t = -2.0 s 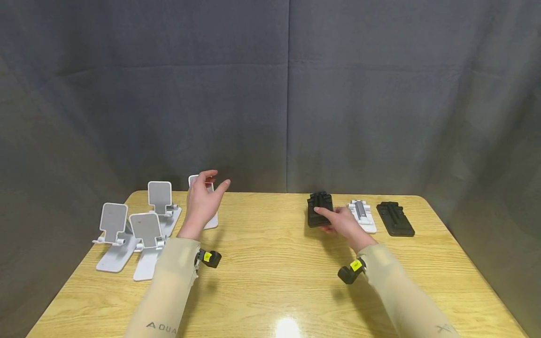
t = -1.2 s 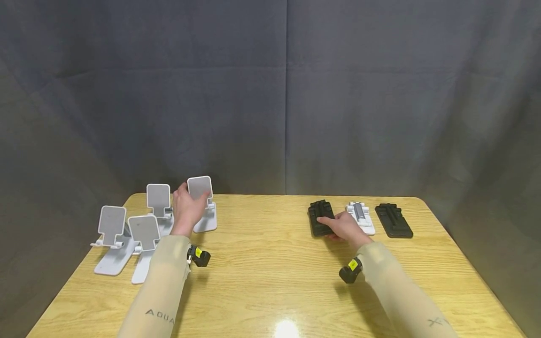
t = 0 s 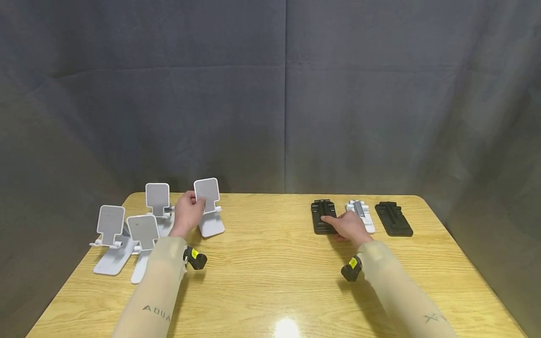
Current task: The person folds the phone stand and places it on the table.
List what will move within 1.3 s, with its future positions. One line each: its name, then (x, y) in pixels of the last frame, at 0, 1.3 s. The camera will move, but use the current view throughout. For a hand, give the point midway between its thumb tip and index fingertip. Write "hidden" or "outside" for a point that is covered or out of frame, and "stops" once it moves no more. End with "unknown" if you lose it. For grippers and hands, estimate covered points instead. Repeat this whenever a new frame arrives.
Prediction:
white folding phone stand: (210, 206) (234, 195)
left hand: (206, 196) (232, 182)

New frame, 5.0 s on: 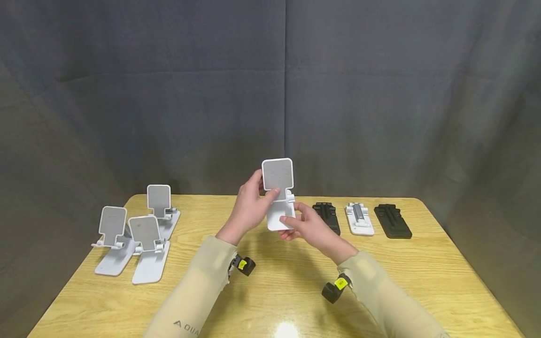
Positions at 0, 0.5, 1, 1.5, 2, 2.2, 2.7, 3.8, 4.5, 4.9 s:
left hand: (276, 181) (273, 180) (272, 180) (260, 170) (263, 178) (265, 181) (272, 186) (278, 191) (281, 195) (280, 198)
right hand: (283, 212) (281, 214) (280, 215) (282, 214) (283, 212) (284, 209) (288, 203) (296, 189) (292, 197) (292, 200)

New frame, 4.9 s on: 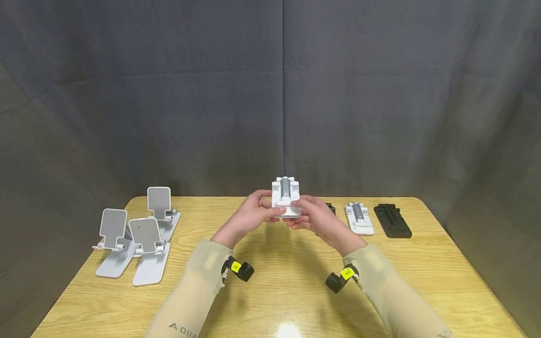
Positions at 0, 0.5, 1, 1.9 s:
white folding phone stand: (286, 196) (285, 197) (291, 195) (324, 193)
left hand: (279, 199) (278, 200) (282, 198) (249, 189)
right hand: (291, 201) (290, 202) (296, 198) (327, 196)

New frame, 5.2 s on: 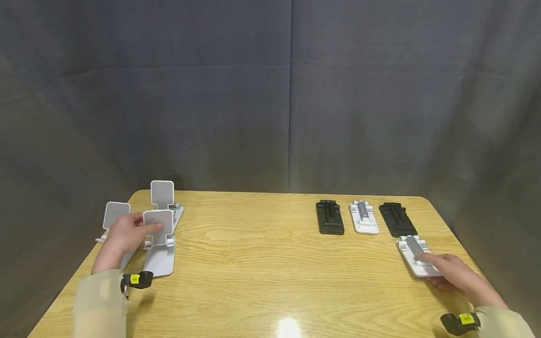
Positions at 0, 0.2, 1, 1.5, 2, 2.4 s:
white folding phone stand: (160, 242) (162, 239) (178, 210) (199, 201) (222, 196) (238, 195)
left hand: (165, 222) (167, 219) (178, 192) (199, 182) (222, 177) (238, 174)
right hand: (413, 255) (414, 256) (415, 260) (418, 253) (411, 224) (386, 207)

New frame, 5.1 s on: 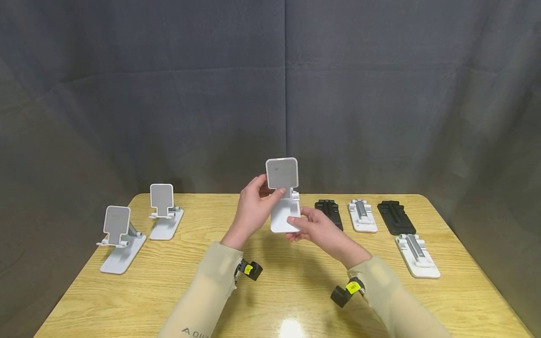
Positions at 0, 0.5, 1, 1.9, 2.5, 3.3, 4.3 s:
left hand: (281, 183) (282, 179) (279, 176) (263, 165) (268, 170) (280, 187) (281, 191)
right hand: (287, 215) (286, 211) (284, 214) (284, 214) (286, 212) (291, 199) (292, 194)

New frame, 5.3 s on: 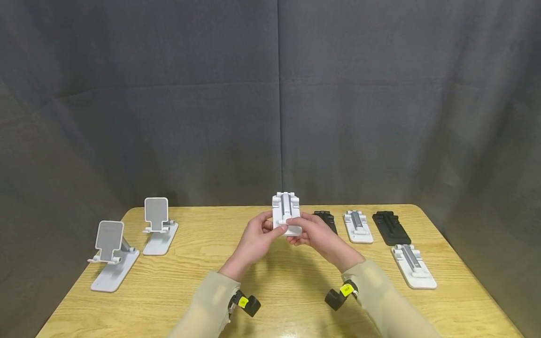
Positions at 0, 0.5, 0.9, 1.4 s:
white folding phone stand: (287, 213) (291, 214) (306, 216) (324, 223)
left hand: (282, 216) (280, 214) (258, 207) (209, 191)
right hand: (287, 219) (293, 218) (307, 220) (324, 225)

